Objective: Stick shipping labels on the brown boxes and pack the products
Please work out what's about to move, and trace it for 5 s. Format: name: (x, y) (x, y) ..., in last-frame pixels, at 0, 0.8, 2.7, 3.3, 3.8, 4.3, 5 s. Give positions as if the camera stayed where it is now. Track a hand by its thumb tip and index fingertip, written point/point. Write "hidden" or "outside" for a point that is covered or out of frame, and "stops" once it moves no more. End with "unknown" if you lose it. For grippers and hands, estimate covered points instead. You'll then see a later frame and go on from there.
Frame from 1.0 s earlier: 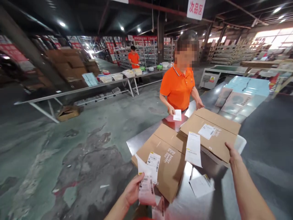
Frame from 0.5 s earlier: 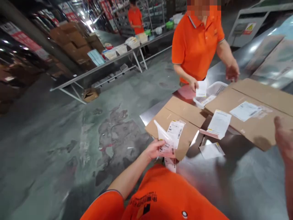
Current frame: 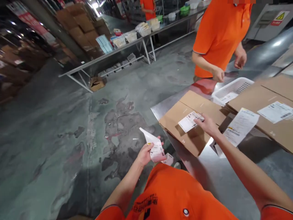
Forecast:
flat brown cardboard box: (193, 120) (193, 120) hidden hidden hidden (282, 117) (271, 115)
strip of label backing paper: (156, 149) (162, 126) (181, 147) (181, 149) (180, 149) (183, 139) (175, 148)
white shipping label: (190, 121) (185, 121) hidden hidden hidden (268, 117) (263, 115)
left hand: (156, 143)/(161, 139) (166, 125)/(165, 127) (185, 142)/(182, 141) (185, 142)/(181, 141) (185, 142)/(181, 142) (185, 124)/(183, 128) (179, 139)/(176, 140)
right hand: (195, 119)/(197, 119) (172, 135)/(173, 126) unknown

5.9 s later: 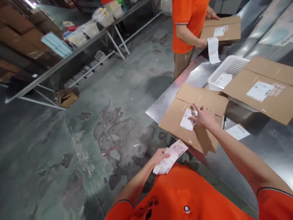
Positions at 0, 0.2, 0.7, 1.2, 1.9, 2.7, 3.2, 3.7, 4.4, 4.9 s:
flat brown cardboard box: (195, 116) (195, 116) (194, 118) outside (271, 89) (271, 89) (271, 89) hidden hidden hidden
flat brown cardboard box: hidden hidden hidden (196, 117) (196, 117) (196, 117) (197, 125) (276, 89) (265, 91) (265, 91)
strip of label backing paper: (170, 157) (159, 151) (166, 136) (186, 158) (180, 157) (165, 135) (172, 147) (193, 146) (184, 148) (168, 142)
white shipping label: (189, 119) (186, 117) (190, 121) (281, 79) (264, 90) (264, 90) (264, 90) hidden hidden hidden
white shipping label: hidden hidden hidden hidden hidden (190, 119) (195, 131) (273, 90) (259, 88) (259, 88)
white shipping label: hidden hidden hidden hidden hidden hidden hidden (193, 136) (190, 124) (193, 116)
left hand: (171, 156)/(168, 157) (161, 146)/(161, 148) (167, 138)/(167, 138) (189, 152)/(183, 154) (188, 139)/(184, 140) (164, 140)/(164, 137) (170, 150)/(170, 148) (195, 154)/(191, 154) (182, 132)/(179, 140) (167, 134)/(168, 138)
right hand: (190, 117)/(195, 106) (181, 117)/(185, 109) (210, 137)/(215, 132) outside (188, 140)/(190, 145) (179, 120)/(183, 111) (227, 140)/(224, 135) (254, 111)/(267, 96) (195, 118)/(196, 119) (186, 116)/(189, 109)

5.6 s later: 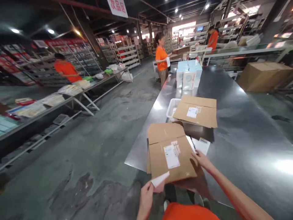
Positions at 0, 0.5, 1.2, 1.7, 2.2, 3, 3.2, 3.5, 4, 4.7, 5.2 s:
flat brown cardboard box: (171, 152) (190, 117) (197, 111) stops
strip of label backing paper: (159, 182) (181, 175) (222, 134) (249, 170) outside hidden hidden hidden hidden hidden hidden
white shipping label: (172, 156) (187, 120) (191, 116) (193, 113) stops
white paper slip with yellow mark: (202, 145) (202, 145) (202, 145) (202, 145) (202, 145) (202, 145) (202, 145) (202, 145) (205, 150) (212, 148) (210, 146)
left hand: (155, 181)/(158, 183) (177, 168)/(175, 169) (209, 118)/(210, 118) (229, 161)/(228, 159) (208, 153)/(201, 148) (210, 161)/(208, 155) (202, 158)/(201, 153) (200, 150)/(198, 145) (204, 151)/(200, 143) (205, 144)/(204, 142) (201, 142)/(203, 141)
right hand: (190, 155)/(191, 154) (220, 123)/(215, 125) (227, 139)/(219, 136) (254, 157)/(251, 159) outside (208, 149)/(206, 145) (207, 149)/(205, 145) (207, 148)/(205, 145) (207, 148)/(204, 145) (213, 134)/(212, 136) (214, 144)/(215, 146)

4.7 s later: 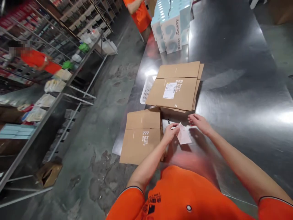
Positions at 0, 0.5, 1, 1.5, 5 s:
white paper slip with yellow mark: (184, 134) (174, 138) (172, 142) (175, 141) hidden
left hand: (179, 128)/(180, 126) (170, 130)/(172, 129) (168, 132)/(170, 131) (172, 134)/(171, 135) unknown
right hand: (188, 117)/(188, 119) (181, 133)/(184, 134) (179, 137)/(181, 136) (174, 138)/(177, 139) unknown

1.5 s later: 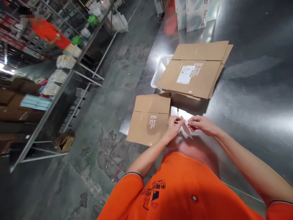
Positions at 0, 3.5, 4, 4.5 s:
flat brown cardboard box: (192, 69) hidden (211, 89) (116, 105)
white shipping label: (185, 75) hidden (196, 96) (117, 108)
white paper slip with yellow mark: (186, 128) hidden (181, 125) (121, 134)

